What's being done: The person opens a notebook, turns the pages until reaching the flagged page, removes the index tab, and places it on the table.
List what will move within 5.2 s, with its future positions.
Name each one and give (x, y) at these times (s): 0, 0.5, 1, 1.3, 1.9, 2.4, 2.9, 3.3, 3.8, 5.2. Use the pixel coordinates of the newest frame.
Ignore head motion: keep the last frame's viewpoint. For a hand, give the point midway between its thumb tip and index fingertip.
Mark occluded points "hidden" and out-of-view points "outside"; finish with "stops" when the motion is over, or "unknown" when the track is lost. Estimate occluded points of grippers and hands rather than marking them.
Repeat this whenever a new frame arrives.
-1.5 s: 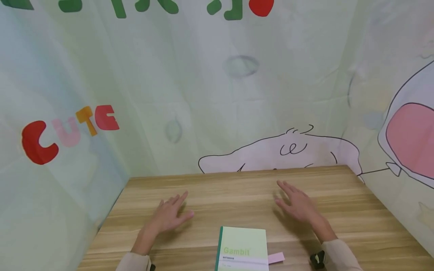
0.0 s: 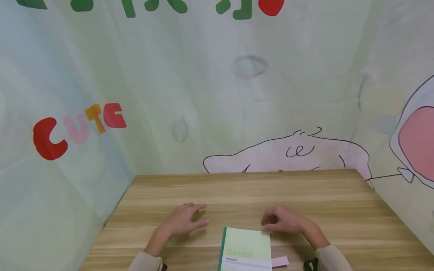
light green notebook with lined pages: (246, 256) (246, 256) (246, 256) (246, 256) (249, 250) (250, 249) (250, 248) (248, 248) (249, 248) (240, 248)
left hand: (201, 212) (206, 216) (212, 220) (221, 224) (225, 221) (225, 221) (225, 220) (226, 217) (224, 215) (207, 194)
right hand: (254, 225) (256, 234) (256, 232) (257, 225) (255, 216) (255, 212) (260, 211) (254, 214) (254, 220) (252, 220)

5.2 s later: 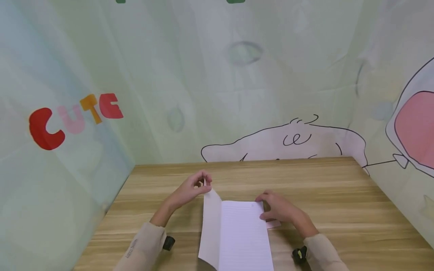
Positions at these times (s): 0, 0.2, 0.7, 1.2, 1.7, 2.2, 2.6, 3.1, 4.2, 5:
light green notebook with lined pages: (236, 234) (230, 235) (222, 237) stops
left hand: (204, 183) (197, 186) (188, 200) (187, 209) (185, 211) (184, 214) (184, 215) (184, 214) (185, 216) (182, 213)
right hand: (249, 207) (249, 208) (249, 208) (250, 208) (249, 205) (248, 208) (244, 206) (244, 203) (231, 204) (219, 207)

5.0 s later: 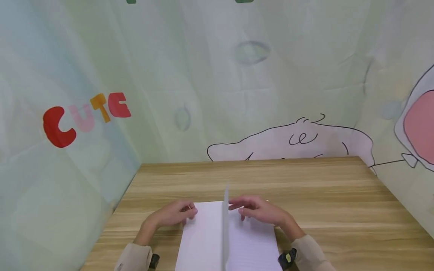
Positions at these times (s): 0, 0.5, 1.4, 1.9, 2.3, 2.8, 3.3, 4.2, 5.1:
left hand: (189, 211) (185, 203) (187, 203) (188, 216) stops
right hand: (226, 205) (222, 214) (242, 204) (250, 201) (253, 199) (255, 202) (254, 204) (252, 203) (253, 198)

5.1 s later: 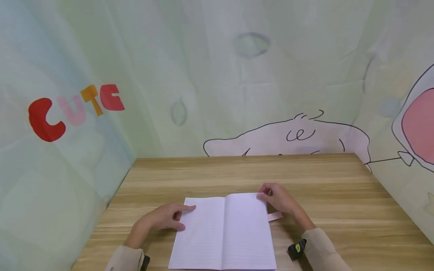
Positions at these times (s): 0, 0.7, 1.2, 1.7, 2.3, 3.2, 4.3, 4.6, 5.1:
right hand: (249, 195) (248, 193) (247, 192) (247, 191) (245, 189) (245, 202) (241, 203) (238, 203) (228, 200)

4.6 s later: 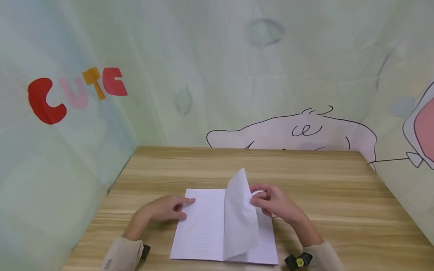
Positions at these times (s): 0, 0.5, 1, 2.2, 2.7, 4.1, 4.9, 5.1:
right hand: (241, 197) (231, 193) (220, 201) (210, 220) (222, 208) (256, 203) (253, 205) (251, 205)

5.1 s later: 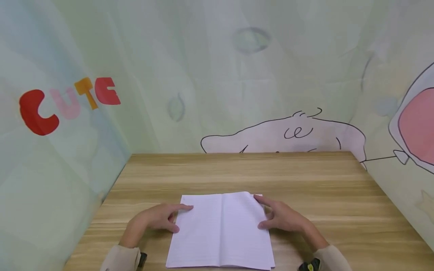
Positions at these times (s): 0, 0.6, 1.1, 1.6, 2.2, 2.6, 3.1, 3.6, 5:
left hand: (179, 217) (179, 217) (179, 216) (179, 217) (179, 217) (178, 217) (178, 217) (179, 210) (177, 207)
right hand: (247, 208) (247, 200) (250, 201) (249, 211) (243, 211) (235, 211) (226, 208) (213, 213) (243, 211)

